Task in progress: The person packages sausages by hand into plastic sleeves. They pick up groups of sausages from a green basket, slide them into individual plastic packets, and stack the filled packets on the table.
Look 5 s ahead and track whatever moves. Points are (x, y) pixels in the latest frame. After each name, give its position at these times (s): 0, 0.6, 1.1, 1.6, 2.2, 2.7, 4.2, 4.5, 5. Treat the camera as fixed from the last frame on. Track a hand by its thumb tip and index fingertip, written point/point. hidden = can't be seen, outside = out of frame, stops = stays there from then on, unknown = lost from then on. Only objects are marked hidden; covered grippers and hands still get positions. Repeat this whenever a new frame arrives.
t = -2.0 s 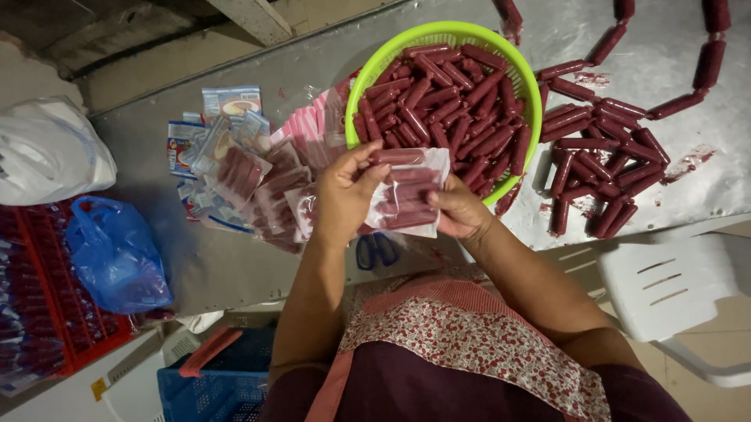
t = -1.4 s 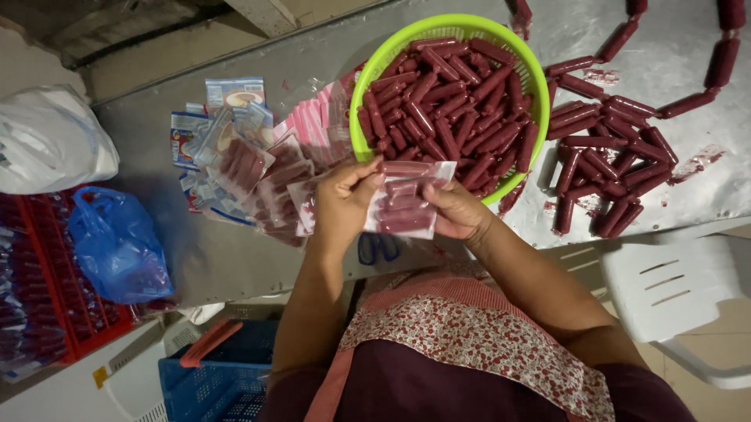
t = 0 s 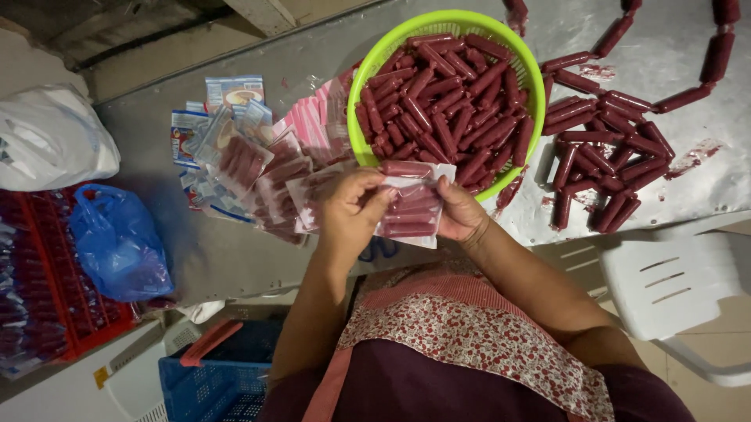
clear sausage packet: (410, 205) (407, 213) (400, 208) (393, 209) (394, 207) (395, 208) (235, 163) (262, 174) (256, 172)
red sausage: (407, 170) (407, 179) (393, 181) (391, 181) (391, 179) (391, 181) hidden hidden hidden
left hand: (391, 195)/(378, 178) (393, 191)/(382, 184) (368, 197)/(361, 180) (364, 184)/(357, 178) (383, 197)/(368, 162) (378, 189)/(373, 171) (233, 172)/(233, 164) (232, 177)/(232, 179) (325, 121)/(316, 124)
right hand: (437, 180)/(401, 175) (424, 206)/(399, 192) (455, 158)/(391, 171) (439, 163)/(398, 162) (432, 169)/(394, 172) (403, 202)/(396, 183) (461, 167)/(448, 154) (470, 165)/(459, 152) (463, 165)/(453, 154)

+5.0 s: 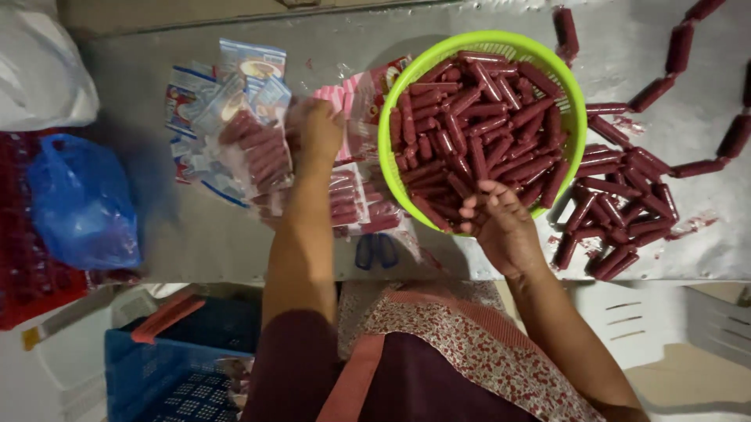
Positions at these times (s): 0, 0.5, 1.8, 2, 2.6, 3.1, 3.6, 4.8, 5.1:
pink printed plastic packet: (332, 105) (327, 109) (412, 212) (440, 226) (505, 221) (619, 224) (599, 225) (531, 171) (499, 169)
handful of red sausages: hidden hidden hidden hidden hidden hidden (431, 113) (452, 169) (481, 223)
left hand: (342, 114)/(332, 114) (341, 108)/(341, 110) (411, 177)/(418, 162) (436, 194)/(428, 182) (475, 230)/(472, 220) (442, 157)/(480, 150) (429, 147)/(459, 122) (468, 182)/(463, 150) (496, 226)/(504, 195)
right hand: (492, 198)/(482, 183) (489, 201)/(479, 187) (421, 214)/(422, 212) (436, 206)/(441, 206) (531, 209)/(538, 206) (665, 233)/(676, 224) (637, 221)/(648, 221) (538, 163)/(537, 149) (509, 169)/(506, 158)

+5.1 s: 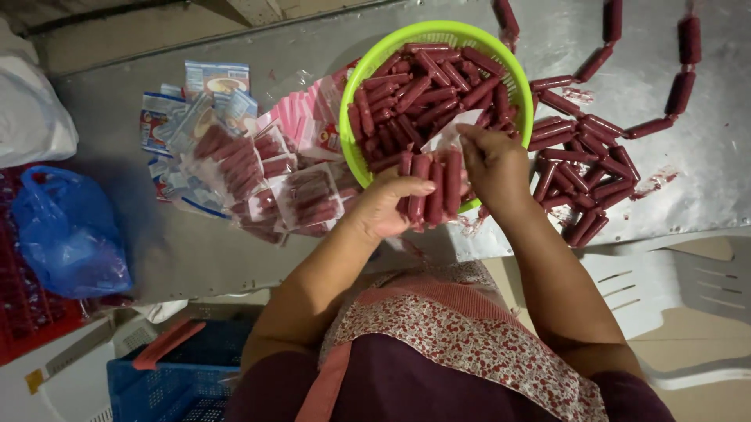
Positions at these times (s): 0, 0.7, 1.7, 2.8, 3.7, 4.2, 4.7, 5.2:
pink printed plastic packet: (453, 143) (447, 160) (418, 168) (407, 194) (205, 140) (210, 125) stops
handful of red sausages: (431, 188) (433, 176) (420, 174) (408, 200) hidden hidden hidden hidden
left hand: (443, 187)/(449, 159) (431, 182)/(433, 151) (398, 190)/(403, 138) (398, 184)/(384, 172) (185, 140)/(149, 146) (279, 134)/(274, 133) (306, 134)/(302, 131) (284, 145)/(288, 154)
right hand: (462, 142)/(457, 132) (447, 151)/(439, 144) (431, 192)/(405, 167) (434, 170)/(417, 176) (445, 199)/(436, 183) (432, 191)/(423, 177) (438, 193)/(428, 179) (398, 198)/(389, 188)

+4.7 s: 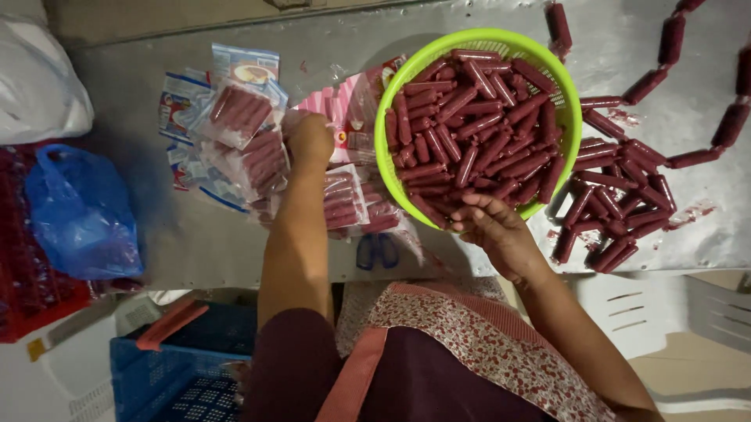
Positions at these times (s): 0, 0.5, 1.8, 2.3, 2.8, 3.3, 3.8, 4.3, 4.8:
pink printed plastic packet: (332, 127) (339, 134) (422, 196) (430, 188) (440, 197) (437, 218) (460, 201) (461, 211) (532, 208)
pink printed plastic packet: hidden hidden (361, 145) (331, 128) stops
left hand: (332, 129)/(327, 125) (316, 144)/(319, 154) (360, 156)/(358, 158) (410, 191)/(393, 138) (417, 193)/(417, 205) (394, 230)/(400, 234) (414, 232)/(429, 228) (445, 222)/(446, 224) (411, 140)/(415, 92)
right hand: (475, 211)/(464, 194) (433, 212)/(422, 199) (432, 191)/(434, 191) (439, 201)/(440, 200) (496, 179)/(447, 195) (459, 211)/(458, 207) (454, 216)/(464, 204) (469, 210)/(471, 207) (565, 207)/(587, 185)

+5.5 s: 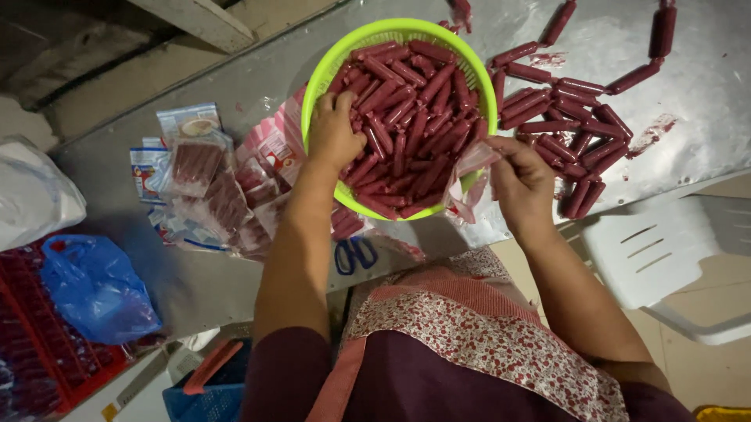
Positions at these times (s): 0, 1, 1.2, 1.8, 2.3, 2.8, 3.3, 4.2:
pink printed plastic packet: (472, 176) (387, 176) (385, 184) (390, 161) (396, 162) (411, 157) (387, 161) (369, 179)
handful of red sausages: (349, 111) (374, 161) (388, 182) (386, 173) (411, 165) (420, 163) (408, 174) (385, 195)
red sausage: hidden hidden hidden hidden (363, 96) (362, 103) (388, 153) (387, 155)
left hand: (361, 133)/(353, 97) (397, 178)/(366, 138) (417, 195)/(396, 156) (387, 179)/(375, 165) (374, 123)/(367, 108) (367, 121)/(357, 105) (403, 169)/(398, 162) (362, 177)/(364, 151)
right hand: (494, 151)/(492, 138) (394, 145)/(386, 138) (397, 144)/(390, 142) (401, 142)/(398, 134) (428, 140)/(423, 138) (436, 143)/(432, 143) (402, 151)/(397, 151) (388, 187)/(388, 168)

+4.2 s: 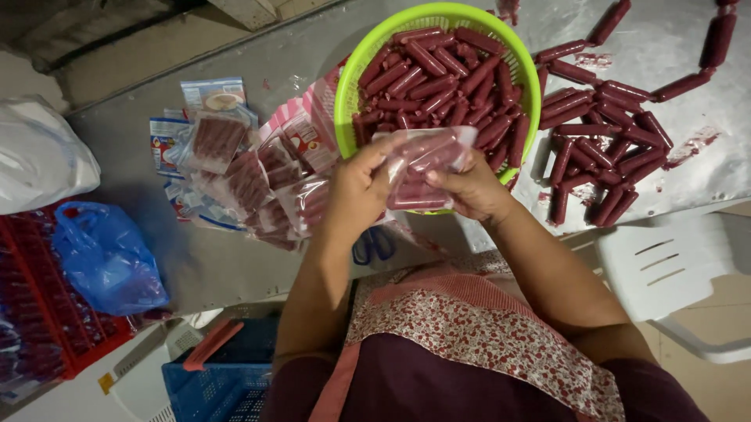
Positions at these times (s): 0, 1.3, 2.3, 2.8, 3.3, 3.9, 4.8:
pink printed plastic packet: (425, 169) (216, 155) stops
pink printed plastic packet: (305, 137) (305, 137) (298, 131) (358, 189) (382, 232) (393, 225) (443, 199)
left hand: (400, 166)/(406, 139) (211, 173)/(174, 164) (291, 134)/(293, 146) (353, 197)/(351, 183) (354, 233)/(381, 228) (384, 203)/(376, 159) (446, 213)/(438, 186)
right hand: (424, 179)/(424, 159) (450, 173)/(442, 158) (429, 175)/(420, 163) (427, 145)/(369, 181) (411, 205)/(400, 193) (416, 209)/(411, 181) (431, 186)/(438, 190)

